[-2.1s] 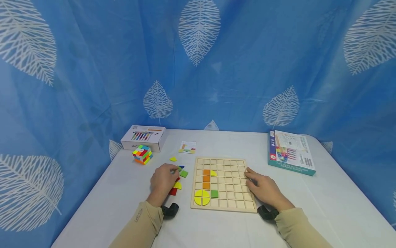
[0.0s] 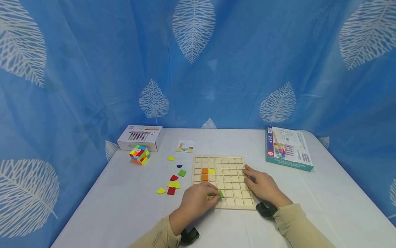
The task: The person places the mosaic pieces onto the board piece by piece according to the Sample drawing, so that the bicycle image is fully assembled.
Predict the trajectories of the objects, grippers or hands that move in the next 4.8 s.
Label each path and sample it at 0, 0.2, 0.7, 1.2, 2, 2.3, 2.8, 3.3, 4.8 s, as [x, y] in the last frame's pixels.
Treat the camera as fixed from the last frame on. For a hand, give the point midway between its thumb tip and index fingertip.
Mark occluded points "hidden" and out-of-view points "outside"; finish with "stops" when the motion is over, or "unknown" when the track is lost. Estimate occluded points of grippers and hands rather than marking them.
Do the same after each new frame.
left hand: [221, 198] [222, 199] [223, 199] [224, 201] [223, 197] [202, 175] [179, 167] [182, 169] [185, 175]

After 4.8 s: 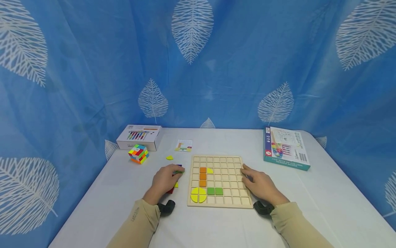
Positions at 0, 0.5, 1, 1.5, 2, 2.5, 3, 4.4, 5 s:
green square tile: [180, 172] [179, 171] [182, 171] [189, 171] [198, 176] [205, 181] [214, 187] [228, 193] [228, 192]
left hand: [184, 174] [179, 174] [183, 175] [189, 174] [199, 180] [207, 185] [215, 191] [228, 196] [229, 198]

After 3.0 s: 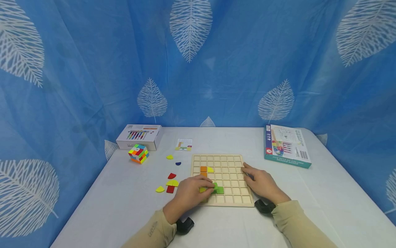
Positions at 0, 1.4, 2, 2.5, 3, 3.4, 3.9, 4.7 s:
green square tile: [215, 186] [229, 191] stops
left hand: [216, 190] [229, 195] [230, 197] [224, 187] [180, 164] [179, 165] [181, 167] [183, 168]

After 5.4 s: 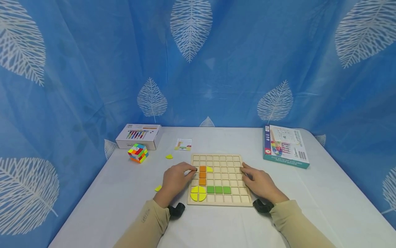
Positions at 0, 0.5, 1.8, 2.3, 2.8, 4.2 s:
blue semicircle tile: [194, 170] [218, 196] stops
left hand: [197, 172] [221, 200] [222, 198] [222, 199] [209, 184] [179, 174]

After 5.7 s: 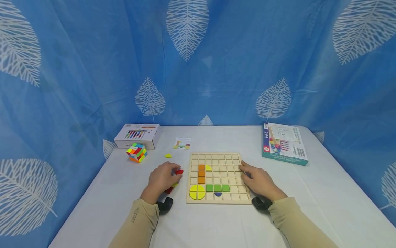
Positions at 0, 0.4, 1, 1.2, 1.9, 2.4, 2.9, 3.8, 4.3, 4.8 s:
red quarter-circle tile: [179, 172] [181, 172] [182, 172] [182, 172] [186, 172] [200, 179] [209, 184] [228, 184] [232, 183] [233, 183]
left hand: [182, 173] [183, 174] [184, 175] [184, 175] [189, 175] [203, 182] [212, 187] [230, 187] [236, 186] [233, 185]

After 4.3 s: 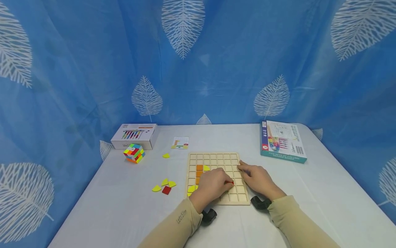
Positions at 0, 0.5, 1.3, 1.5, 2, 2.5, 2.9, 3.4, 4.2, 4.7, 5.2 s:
red square tile: [166, 190] [166, 190] [166, 190] [166, 190] [167, 190] [167, 190] [170, 190] [171, 189] [177, 186] [194, 181] [221, 174]
left hand: [235, 186] [232, 184] [233, 184] [229, 181] [188, 183] [168, 191] [170, 194] [172, 193] [178, 190] [194, 185] [221, 178]

